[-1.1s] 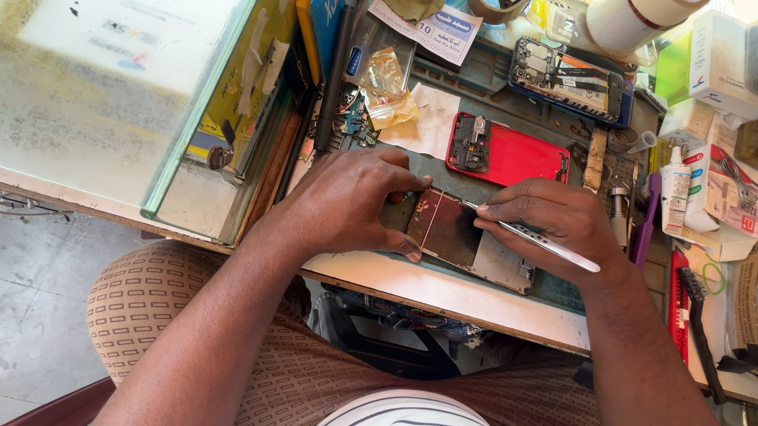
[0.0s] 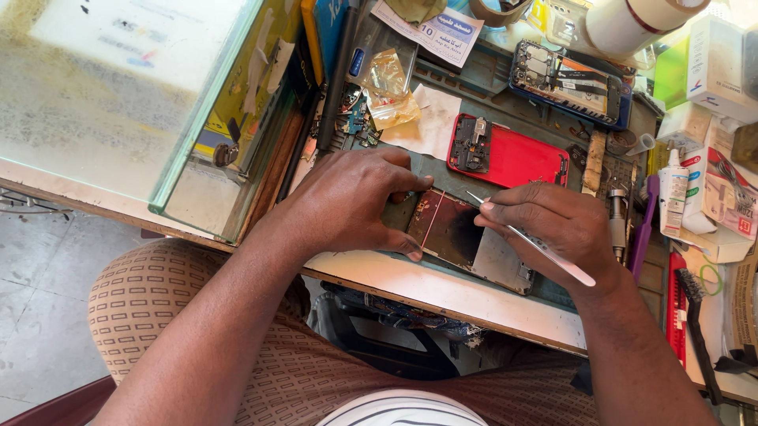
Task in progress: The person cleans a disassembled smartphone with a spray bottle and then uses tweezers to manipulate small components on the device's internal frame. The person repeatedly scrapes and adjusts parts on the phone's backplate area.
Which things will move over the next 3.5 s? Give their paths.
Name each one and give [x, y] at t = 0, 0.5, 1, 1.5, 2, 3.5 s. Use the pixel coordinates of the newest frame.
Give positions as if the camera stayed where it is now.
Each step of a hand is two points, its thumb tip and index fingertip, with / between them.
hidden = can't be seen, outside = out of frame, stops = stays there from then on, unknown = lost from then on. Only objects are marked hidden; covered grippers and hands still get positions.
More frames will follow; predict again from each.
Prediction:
silver metal tweezers: [533, 241] [541, 260] [580, 194] [522, 208] [512, 214] [508, 181]
left hand: [410, 260]/[422, 181] [456, 244]/[433, 231] [428, 411]/[420, 353] [425, 266]/[413, 187] [415, 249]/[412, 207] [414, 251]/[404, 216]
right hand: [481, 225]/[489, 211] [478, 268]/[486, 244] [535, 201]/[536, 175] [477, 201]/[479, 187] [468, 208]/[471, 195] [463, 185]/[465, 178]

